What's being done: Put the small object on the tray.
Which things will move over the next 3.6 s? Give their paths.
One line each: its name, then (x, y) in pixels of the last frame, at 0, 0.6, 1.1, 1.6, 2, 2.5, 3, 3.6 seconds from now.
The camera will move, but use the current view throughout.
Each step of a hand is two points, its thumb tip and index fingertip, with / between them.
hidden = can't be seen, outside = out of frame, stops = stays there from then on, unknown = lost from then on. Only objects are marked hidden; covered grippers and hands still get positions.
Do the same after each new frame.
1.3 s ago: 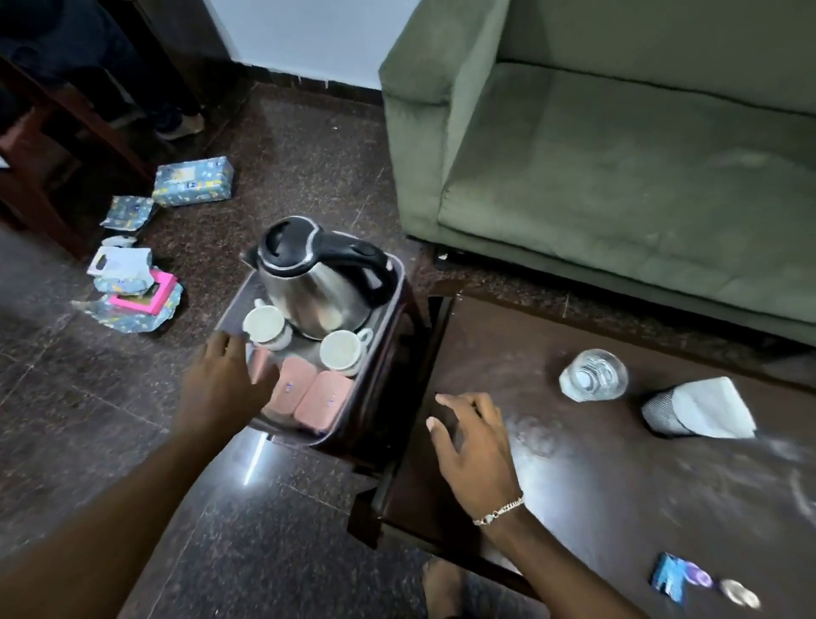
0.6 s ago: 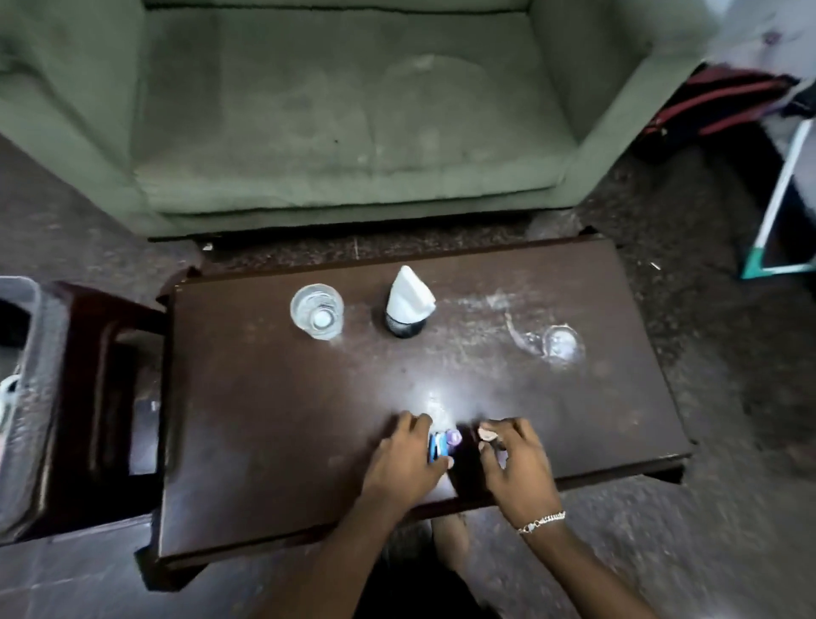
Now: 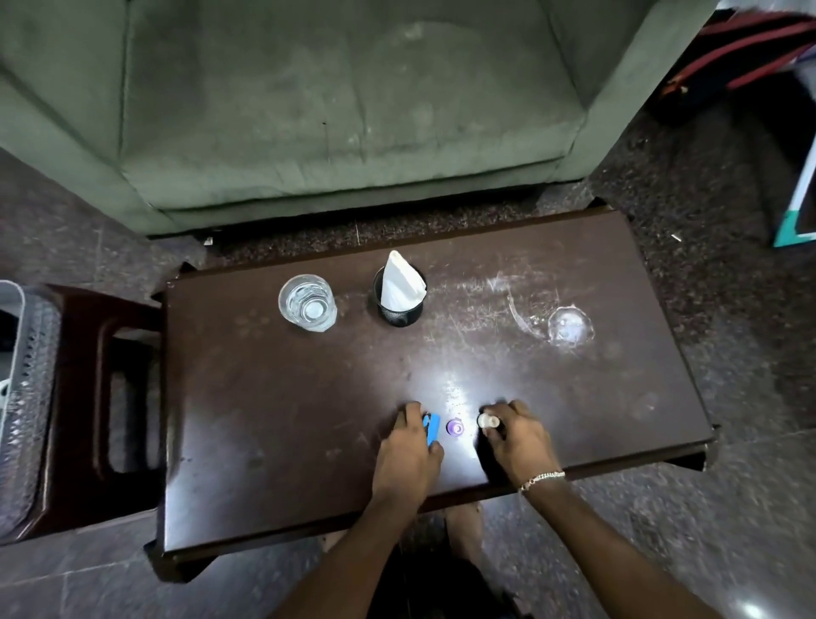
small blue clip: (431, 428) (179, 419) outside outside outside outside stops
small cream round object: (488, 420) (237, 390) outside outside outside outside stops
small purple round object: (454, 428) (454, 428) (454, 428) (454, 428) (454, 428) (454, 429) (455, 430) (257, 404)
left hand: (435, 441)/(424, 415) (190, 435)/(177, 407) outside outside outside (327, 421)/(321, 397) (448, 442)/(449, 423) (260, 442)/(258, 424)
right hand: (490, 429)/(482, 416) (237, 399)/(239, 388) outside outside outside (390, 420)/(393, 400) (459, 439)/(451, 422) (254, 417)/(249, 408)

